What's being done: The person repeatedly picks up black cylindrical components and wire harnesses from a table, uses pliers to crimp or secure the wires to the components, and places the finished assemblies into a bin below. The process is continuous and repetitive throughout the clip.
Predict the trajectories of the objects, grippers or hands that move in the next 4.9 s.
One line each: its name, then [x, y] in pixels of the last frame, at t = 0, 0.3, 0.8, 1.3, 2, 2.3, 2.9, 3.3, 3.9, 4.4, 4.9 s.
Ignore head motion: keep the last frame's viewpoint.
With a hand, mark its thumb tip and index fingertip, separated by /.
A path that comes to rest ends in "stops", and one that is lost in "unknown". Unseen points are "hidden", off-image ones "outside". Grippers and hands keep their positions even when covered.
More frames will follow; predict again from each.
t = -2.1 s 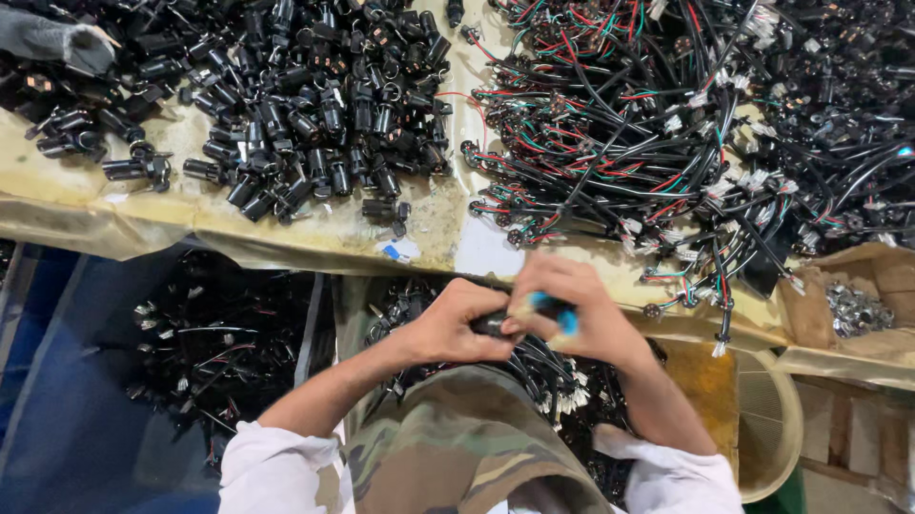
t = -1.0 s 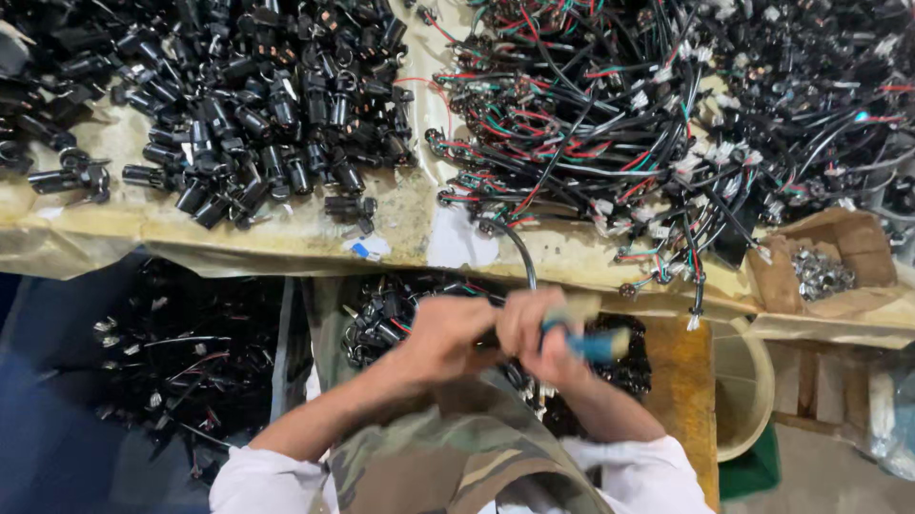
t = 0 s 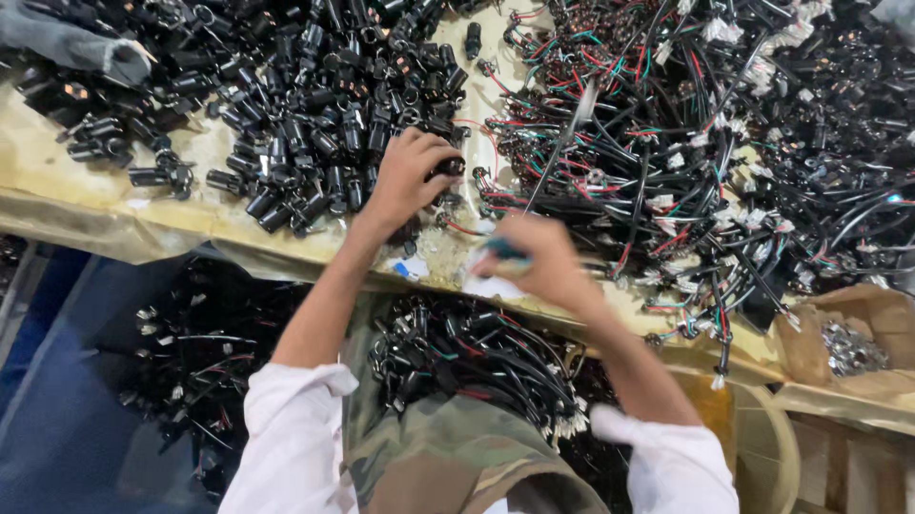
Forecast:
blue-handled pliers: [500, 253] [484, 263] [579, 314] [633, 360] [506, 210] [501, 219] [484, 254] [510, 254] [513, 295] [587, 337] [461, 229]
black cylindrical component: [449, 167] [447, 209] [472, 305] [496, 362] hidden hidden hidden hidden hidden hidden hidden
black wire harness: [552, 164] [543, 205] [553, 201] [492, 290] [548, 451] hidden hidden hidden hidden hidden hidden
black cylindrical component: [394, 228] [394, 228] [394, 228] [394, 228] [394, 228] [394, 228] [427, 221] [463, 273] [472, 316] [502, 376] hidden
black wire harness: hidden hidden hidden hidden hidden hidden [585, 200] [579, 193] [470, 251] [495, 282] hidden
left hand: [456, 184]/[461, 154] [474, 230]/[456, 195] [494, 321]/[495, 304] [519, 370]/[515, 347] [454, 416]/[469, 394] [443, 367]/[460, 337] [433, 236]/[429, 213] [479, 288]/[478, 262] [495, 337]/[491, 319] [526, 393]/[515, 373] [417, 275]/[437, 252]
right hand: [507, 253]/[515, 238] [494, 280]/[498, 255] [516, 314]/[525, 297] [605, 364]/[577, 352] [488, 237]/[495, 228] [484, 227]/[486, 217] [491, 269]/[492, 239] [496, 272]/[508, 249] [482, 316]/[504, 301] [589, 338]/[554, 350] [461, 240]/[471, 224]

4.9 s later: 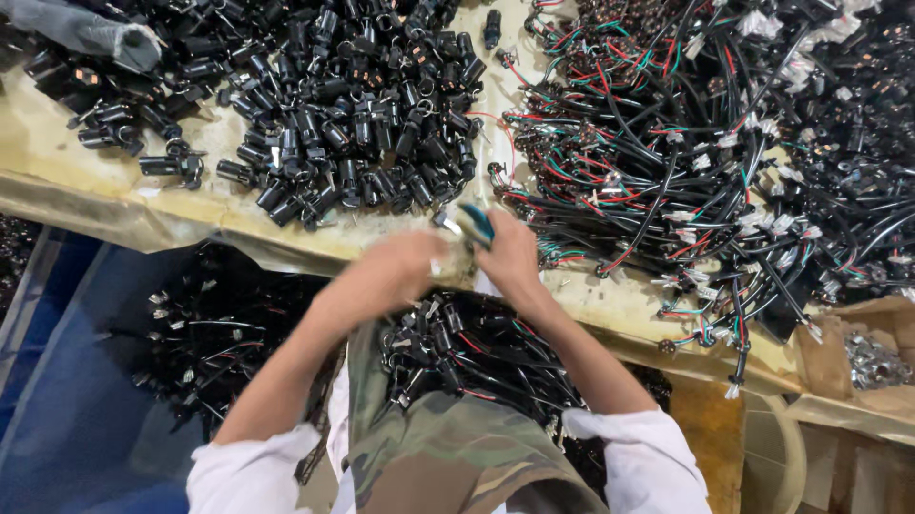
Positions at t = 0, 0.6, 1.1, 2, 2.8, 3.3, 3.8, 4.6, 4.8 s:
blue-handled pliers: [473, 226] [492, 260] [563, 325] [608, 336] [599, 212] [516, 242] [501, 271] [621, 351] [638, 341]
black cylindrical component: hidden [468, 213] [464, 265] [493, 331] hidden hidden hidden hidden hidden
black wire harness: hidden hidden [576, 237] [539, 262] [525, 367] hidden hidden hidden hidden
black cylindrical component: hidden hidden hidden hidden hidden [435, 182] [466, 230] [507, 336] [521, 381]
black wire harness: hidden hidden hidden hidden hidden [595, 191] [555, 188] [530, 266] [544, 284]
left hand: [428, 274]/[449, 251] [482, 232]/[469, 197] [454, 256]/[478, 270] [520, 351]/[518, 327] [459, 388]/[496, 351] [429, 202]/[440, 172] [461, 238]/[479, 215] [524, 350]/[524, 330] [539, 396]/[524, 376]
right hand: [473, 237]/[484, 221] [495, 280]/[498, 254] [525, 309]/[533, 304] [552, 352]/[559, 324] [598, 203]/[618, 198] [521, 255]/[527, 234] [495, 278]/[506, 258] [586, 322]/[583, 328] [666, 370]/[605, 371]

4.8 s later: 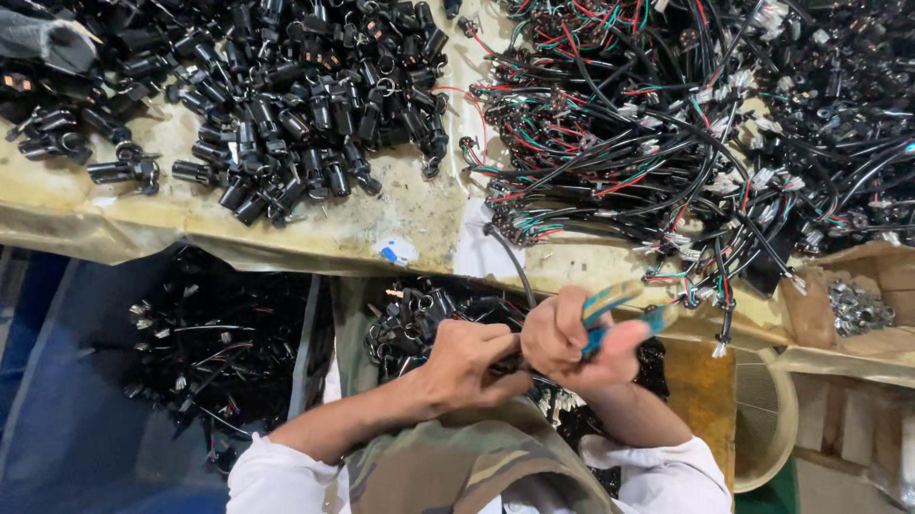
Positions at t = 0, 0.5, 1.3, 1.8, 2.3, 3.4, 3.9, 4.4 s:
blue-handled pliers: [612, 318] [538, 190] [465, 254] [553, 260] [519, 274] [569, 219] [506, 241] [468, 257]
black wire harness: [518, 267] [533, 399] hidden hidden hidden hidden hidden hidden
black cylindrical component: hidden hidden [428, 163] [449, 270] [466, 288] [474, 350] hidden hidden
black wire harness: hidden hidden hidden [568, 202] [456, 224] [494, 279] hidden hidden
left hand: [523, 380]/[505, 361] [448, 382]/[477, 359] [440, 184]/[427, 154] [469, 293]/[477, 266] [487, 306]/[479, 288] [486, 373]/[482, 359] [431, 205]/[420, 196] [445, 217]/[429, 188]
right hand: [640, 347]/[582, 351] [515, 212]/[527, 197] [479, 270]/[474, 239] [494, 273]/[515, 257] [483, 277]/[502, 278] [551, 216]/[542, 238] [483, 245]/[488, 231] [480, 271]/[472, 244]

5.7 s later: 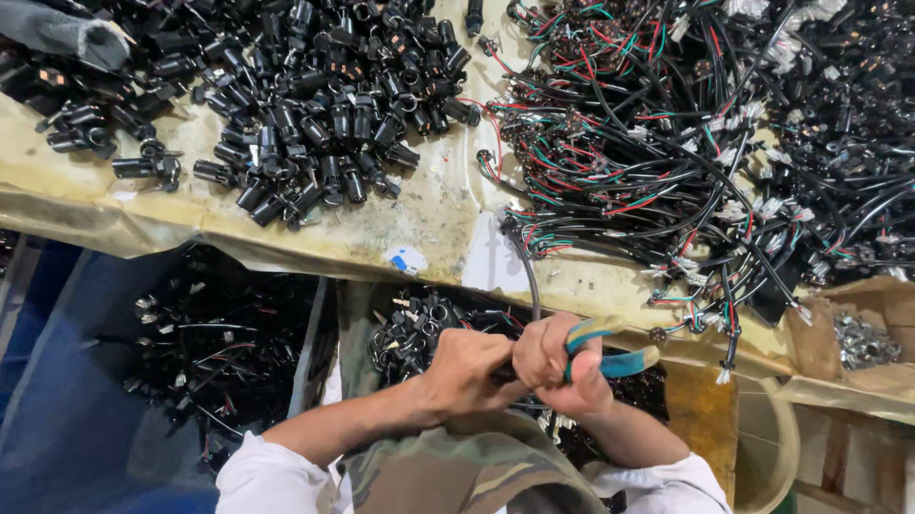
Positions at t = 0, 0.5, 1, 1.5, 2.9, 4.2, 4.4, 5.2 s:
blue-handled pliers: [600, 351] [467, 187] [480, 260] [500, 254] [534, 208] [483, 254] [490, 256] [619, 328]
black wire harness: [530, 278] [509, 357] hidden hidden hidden hidden hidden hidden
black cylindrical component: hidden hidden [416, 154] [457, 256] [472, 348] hidden hidden hidden
black wire harness: hidden hidden [561, 231] [575, 237] [529, 361] hidden hidden hidden
black cylindrical component: hidden hidden hidden hidden hidden [448, 253] [450, 262] [511, 360]
black wire harness: hidden hidden hidden hidden hidden [505, 173] [506, 181] [502, 272]
left hand: [530, 382]/[510, 363] [438, 388]/[467, 355] [426, 169]/[414, 139] [487, 274]/[476, 249] [445, 402]/[468, 379] [474, 269]/[460, 244] [473, 281]/[471, 259] [526, 376]/[509, 352]
right hand: [603, 348]/[564, 357] [472, 203]/[484, 173] [477, 274]/[485, 245] [493, 264]/[499, 247] [541, 225]/[540, 208] [483, 265]/[487, 246] [485, 264]/[490, 247] [664, 357]/[593, 355]

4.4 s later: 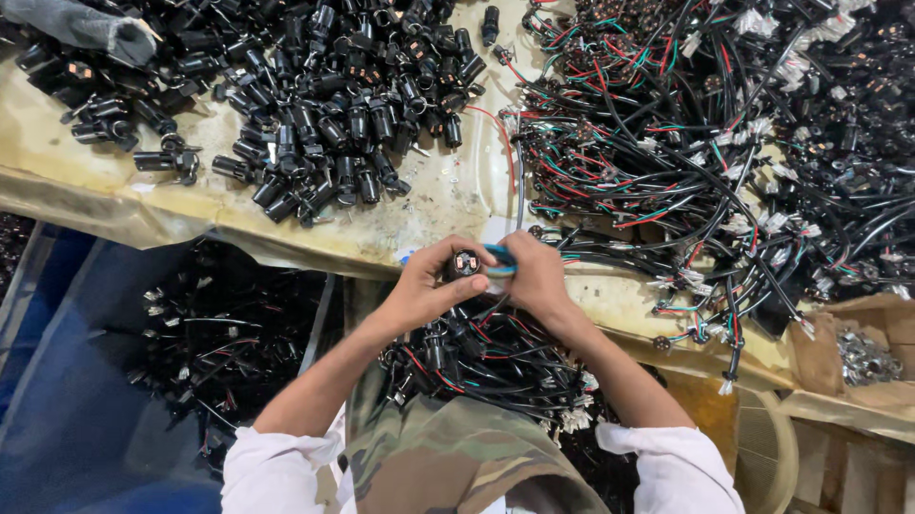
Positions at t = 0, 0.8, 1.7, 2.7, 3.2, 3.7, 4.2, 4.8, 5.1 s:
blue-handled pliers: [500, 261] [629, 332] [509, 314] [499, 288] [586, 308] [644, 344] [656, 296] [665, 222] [487, 270]
black cylindrical component: [463, 264] [519, 362] hidden hidden hidden hidden hidden hidden hidden
black wire harness: [519, 188] [515, 275] hidden hidden hidden hidden hidden hidden hidden
black cylindrical component: hidden hidden hidden [471, 254] [479, 303] [504, 341] [501, 381] hidden hidden
black wire harness: hidden hidden hidden [561, 228] [532, 247] [497, 270] [520, 310] hidden hidden
left hand: [486, 283]/[484, 262] [534, 378]/[517, 354] [440, 240]/[472, 222] [494, 271]/[491, 249] [499, 322]/[503, 299] [520, 351]/[511, 335] [508, 401]/[499, 376] [430, 162]/[452, 138] [440, 130]/[452, 111]
right hand: [495, 269]/[501, 252] [673, 360]/[602, 358] [503, 307]/[505, 290] [512, 294]/[500, 270] [521, 306]/[530, 294] [622, 304]/[599, 306] [638, 298]/[606, 309] [606, 226]/[606, 221] [487, 277]/[497, 254]

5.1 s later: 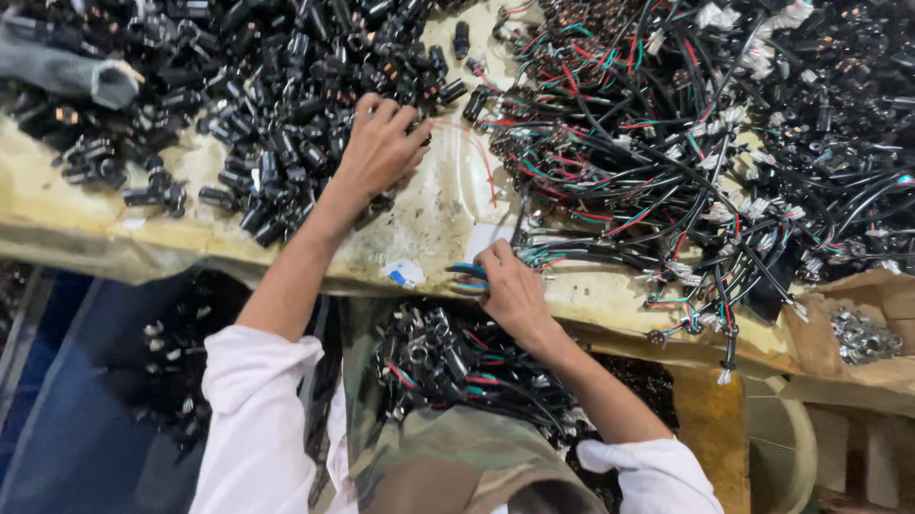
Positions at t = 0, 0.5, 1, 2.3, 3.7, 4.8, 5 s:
blue-handled pliers: [470, 278] [476, 279] [487, 270] [626, 293] [484, 283] [614, 357] [628, 292]
black cylindrical component: hidden [430, 128] [453, 242] [490, 340] hidden hidden hidden
black wire harness: [519, 217] [534, 223] [542, 207] [524, 283] hidden hidden hidden
black cylindrical component: hidden hidden hidden hidden [452, 257] [507, 387] [476, 378]
black wire harness: hidden hidden hidden hidden [556, 249] [501, 294] [508, 314]
left hand: [413, 147]/[423, 127] [441, 143]/[435, 118] [482, 260]/[465, 230] [502, 371]/[502, 351] [474, 273]/[465, 246] [534, 401]/[510, 379] [488, 408]/[486, 387]
right hand: [471, 285]/[479, 262] [489, 288]/[486, 266] [495, 277]/[497, 257] [605, 297]/[584, 309] [491, 284]/[490, 264] [622, 371]/[576, 375] [597, 306]/[584, 312]

